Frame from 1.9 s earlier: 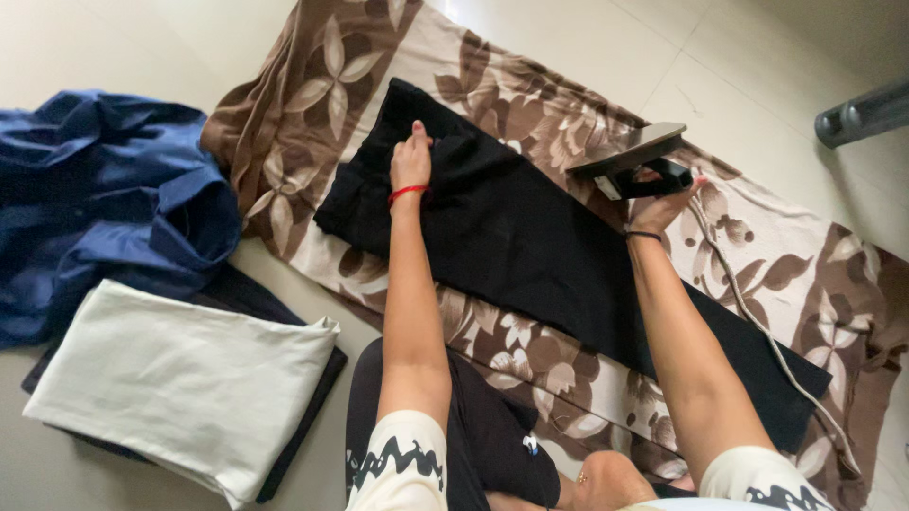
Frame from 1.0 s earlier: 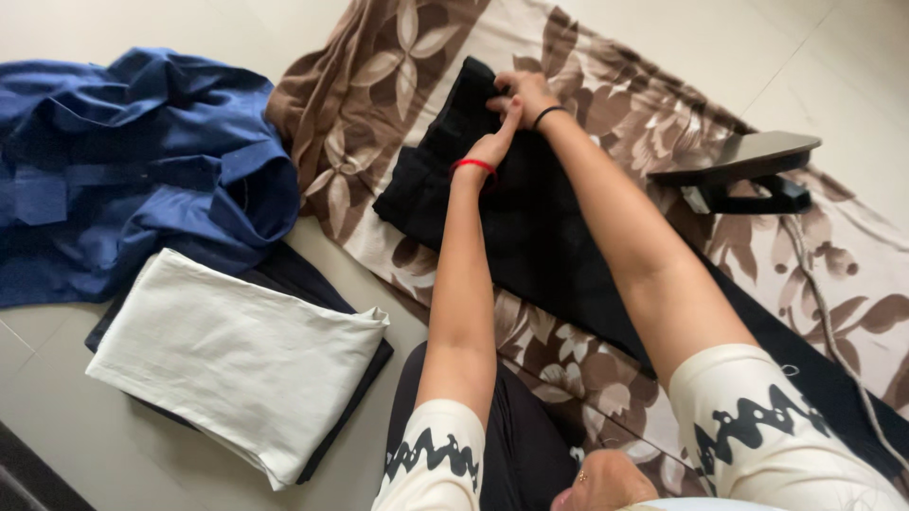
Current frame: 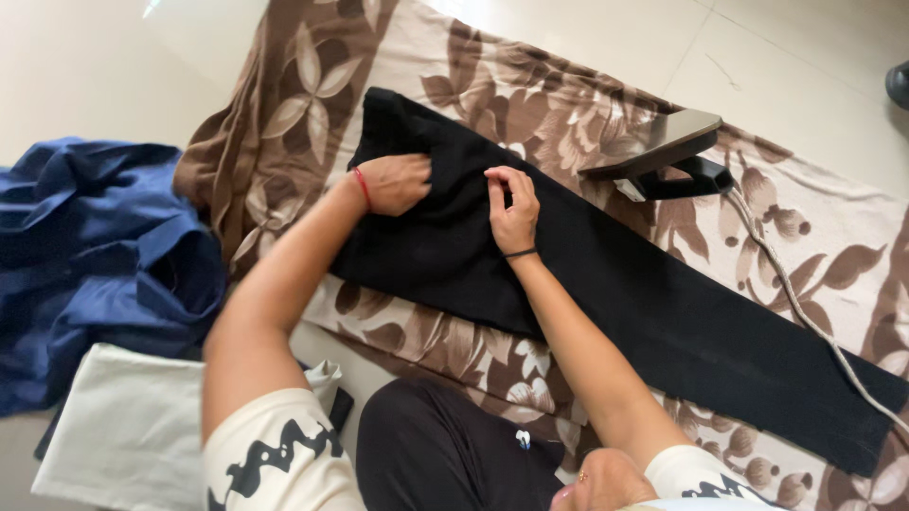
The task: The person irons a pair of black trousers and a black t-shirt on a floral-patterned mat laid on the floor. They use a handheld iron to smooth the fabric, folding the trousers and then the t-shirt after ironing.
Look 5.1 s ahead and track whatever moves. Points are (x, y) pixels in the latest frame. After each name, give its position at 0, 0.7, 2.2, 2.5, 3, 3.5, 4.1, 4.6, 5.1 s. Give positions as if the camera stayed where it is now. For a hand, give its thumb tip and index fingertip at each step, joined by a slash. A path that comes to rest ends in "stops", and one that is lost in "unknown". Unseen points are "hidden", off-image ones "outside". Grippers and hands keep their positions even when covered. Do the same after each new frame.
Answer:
corded clothes iron: (660, 158) (660, 158) (660, 158) (660, 158) (660, 165) (528, 304) (493, 328) (461, 322) (441, 325)
black trousers: (582, 270) (592, 267) (580, 291) (580, 291) (575, 278) (582, 301) (581, 287) (567, 282) (565, 278)
left hand: (416, 199)/(415, 193) (455, 189)/(483, 193) (435, 257)/(418, 222) (418, 233)/(379, 206) (342, 250)/(320, 260) (346, 245)/(326, 249) (344, 240)/(335, 233) stops
right hand: (490, 179)/(487, 174) (512, 174)/(524, 160) (487, 233)/(494, 200) (584, 280)/(590, 256) (671, 161)/(677, 156) (523, 272)/(535, 247) (479, 303)/(487, 278) (450, 300)/(460, 276) (430, 305)/(436, 282)

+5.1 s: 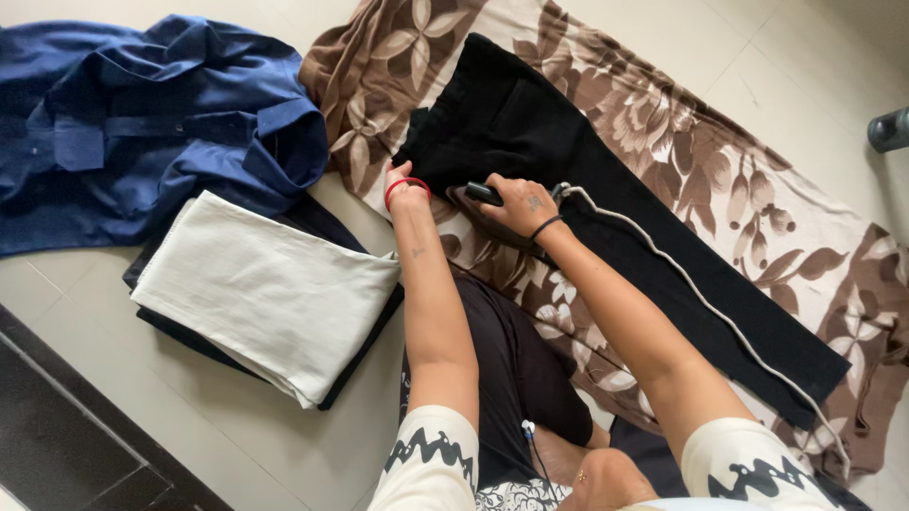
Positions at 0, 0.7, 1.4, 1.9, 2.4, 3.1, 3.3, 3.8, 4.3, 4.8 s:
corded clothes iron: (497, 214) (548, 240) (492, 185) (471, 176) (527, 204) (534, 163) (536, 160) (595, 188) (567, 137) (530, 94)
left hand: (407, 156)/(389, 149) (403, 154)/(387, 144) (407, 159)/(390, 151) (408, 160)/(391, 149) (405, 159)/(388, 150) (489, 179)/(453, 141) (501, 194)/(450, 144) (500, 199)/(453, 142) (527, 241)/(535, 188) (522, 232)/(532, 185)
right hand: (483, 207)/(491, 190) (528, 235)/(536, 214) (463, 173)/(490, 164) (439, 165)/(470, 157) (503, 195)/(528, 181) (507, 140)/(538, 135) (506, 138)/(532, 130) (577, 165)/(587, 162) (549, 113)/(562, 112) (513, 68)/(527, 69)

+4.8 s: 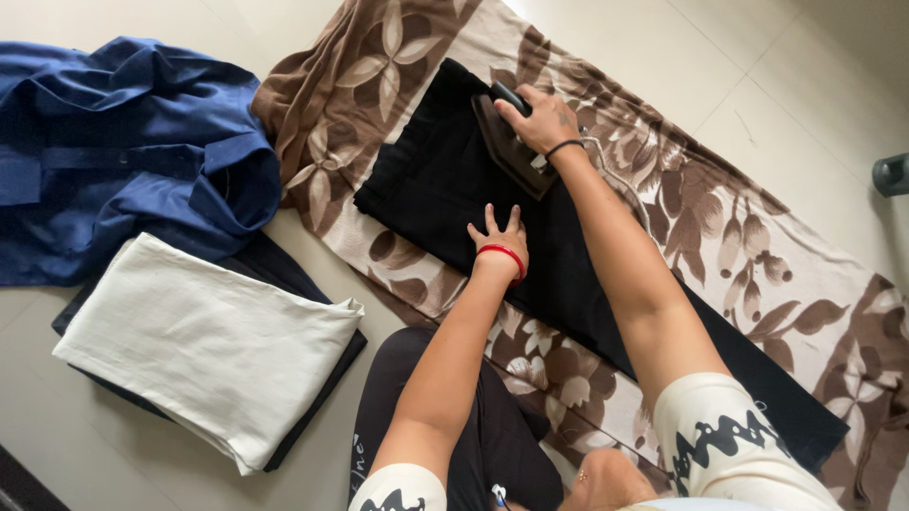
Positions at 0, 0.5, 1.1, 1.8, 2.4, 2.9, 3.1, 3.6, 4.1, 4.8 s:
corded clothes iron: (514, 138) (499, 132) (483, 167) (752, 191) (779, 261) (761, 240) stops
left hand: (508, 274)/(519, 222) (511, 269)/(522, 228) (475, 238)/(473, 217) (480, 233)/(464, 223) (494, 189)/(487, 187) (508, 224)/(502, 219) (513, 245)/(509, 239) (509, 218)/(505, 214) (457, 152)/(497, 106) (434, 119)/(447, 113)
right hand: (497, 103)/(513, 102) (478, 97)/(493, 103) (461, 140)/(476, 138) (761, 185)/(771, 183) (778, 285)/(788, 281) (689, 391)/(699, 383) (703, 393)/(716, 384) (797, 393)/(801, 397) (741, 388)/(762, 373) (753, 409)/(764, 390)

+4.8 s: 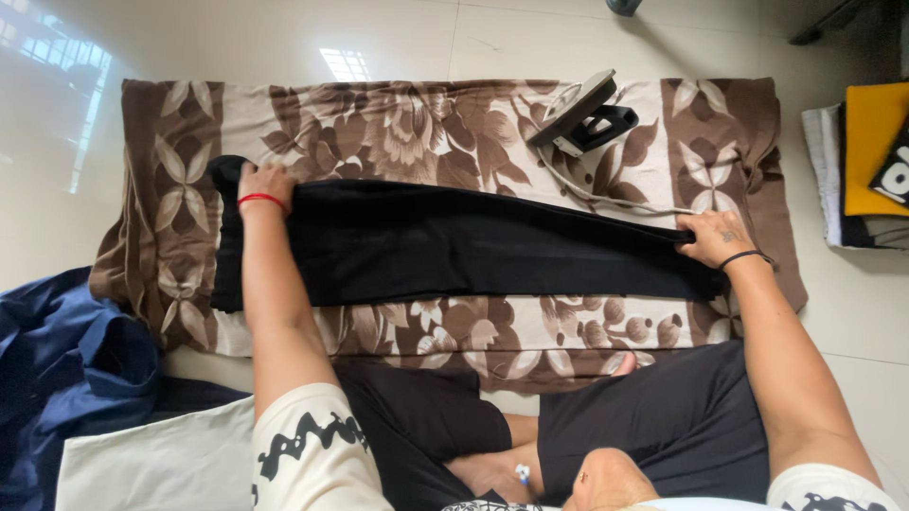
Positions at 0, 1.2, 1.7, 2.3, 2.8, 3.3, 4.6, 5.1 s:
black trousers: (454, 244) (439, 257) (443, 236) (463, 250) (453, 265) (465, 244) (403, 244) (388, 235)
left hand: (280, 198)/(288, 187) (227, 317)/(242, 298) (401, 272)/(399, 251) (634, 304)/(635, 289) (603, 268)/(599, 256) (455, 218)/(467, 222) (262, 229)/(258, 222) (264, 226)/(253, 231)
right hand: (682, 250)/(681, 228) (698, 301)/(653, 282) (700, 255)/(723, 237) (708, 253)/(725, 245) (634, 252)/(629, 254) (697, 248)/(740, 228) (274, 164)/(286, 149) (258, 222)/(242, 210)

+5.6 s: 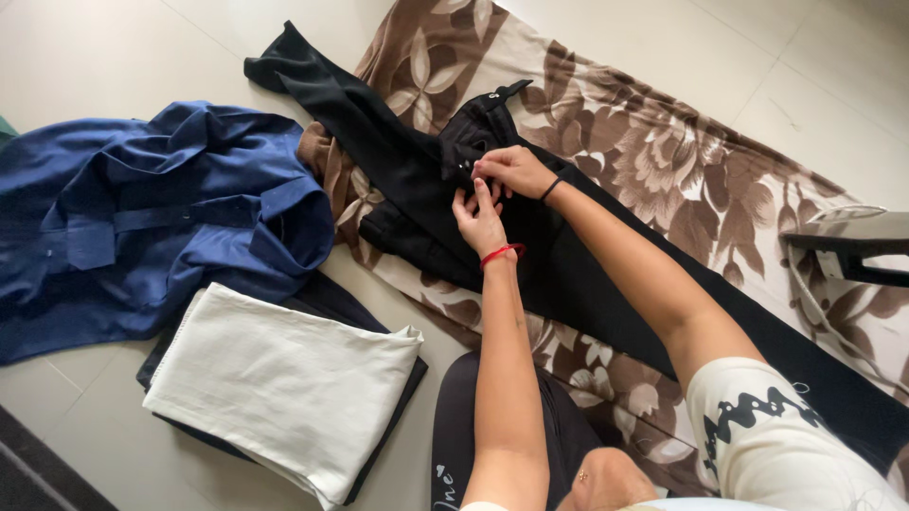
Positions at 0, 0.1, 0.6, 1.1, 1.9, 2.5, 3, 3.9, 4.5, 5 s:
corded clothes iron: (855, 247) (855, 247) (855, 247) (855, 247) (855, 247) (855, 247) (855, 247) (858, 241) (819, 385) (770, 373)
left hand: (478, 181)/(466, 184) (476, 184)/(468, 185) (463, 181)/(460, 193) (467, 181)/(464, 203) (476, 189)/(454, 172) (581, 212)/(571, 193) (546, 206)/(536, 173) (630, 318)/(637, 275) (638, 326)/(640, 293) (683, 369)/(693, 340)
right hand: (483, 161)/(477, 174) (483, 162)/(478, 175) (502, 112)/(504, 119) (478, 131)/(469, 132) (475, 149)/(474, 138) (557, 106)/(558, 105) (645, 282)/(654, 247) (881, 256)/(899, 248) (842, 373)/(858, 359) (793, 356)/(795, 356)

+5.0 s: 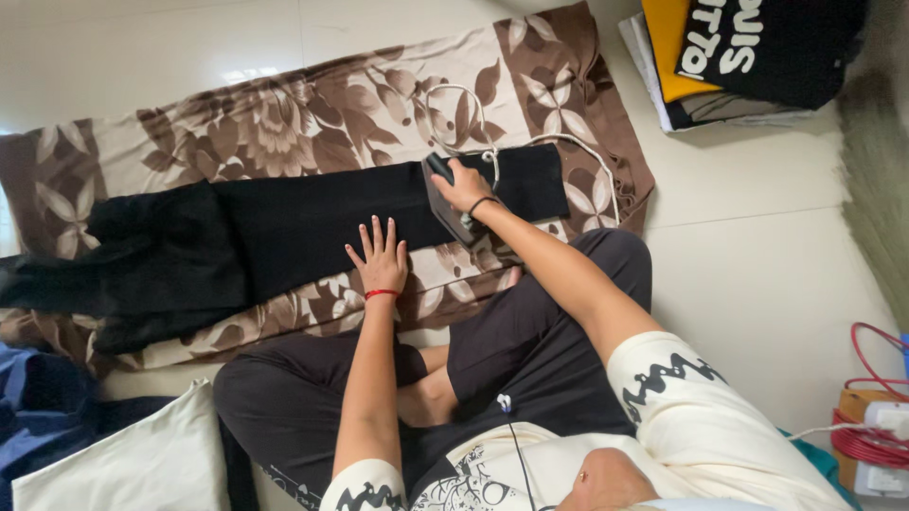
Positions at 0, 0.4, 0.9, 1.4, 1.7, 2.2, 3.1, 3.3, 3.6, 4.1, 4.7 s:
corded clothes iron: (452, 197) (511, 182) (551, 176) (545, 162) (532, 184) (508, 188) (459, 178) (456, 203) (445, 196) (440, 210) (425, 194)
left hand: (402, 245)/(390, 221) (401, 245)/(386, 222) (403, 249)/(389, 225) (406, 249)/(388, 226) (411, 251)/(389, 225) (420, 257)/(389, 225) (350, 293)/(320, 261) (318, 280)/(289, 257) (339, 275)/(317, 249) (322, 272)/(290, 246) (324, 268)/(284, 244)
right hand: (434, 179)/(448, 175) (499, 151)/(519, 148) (547, 141)/(568, 141) (539, 129)/(550, 137) (525, 151)/(537, 160) (496, 161)/(508, 165) (438, 152)/(450, 154) (436, 179)/(451, 183) (424, 169)/(438, 173) (418, 185)/(433, 182) (403, 168)/(417, 171)

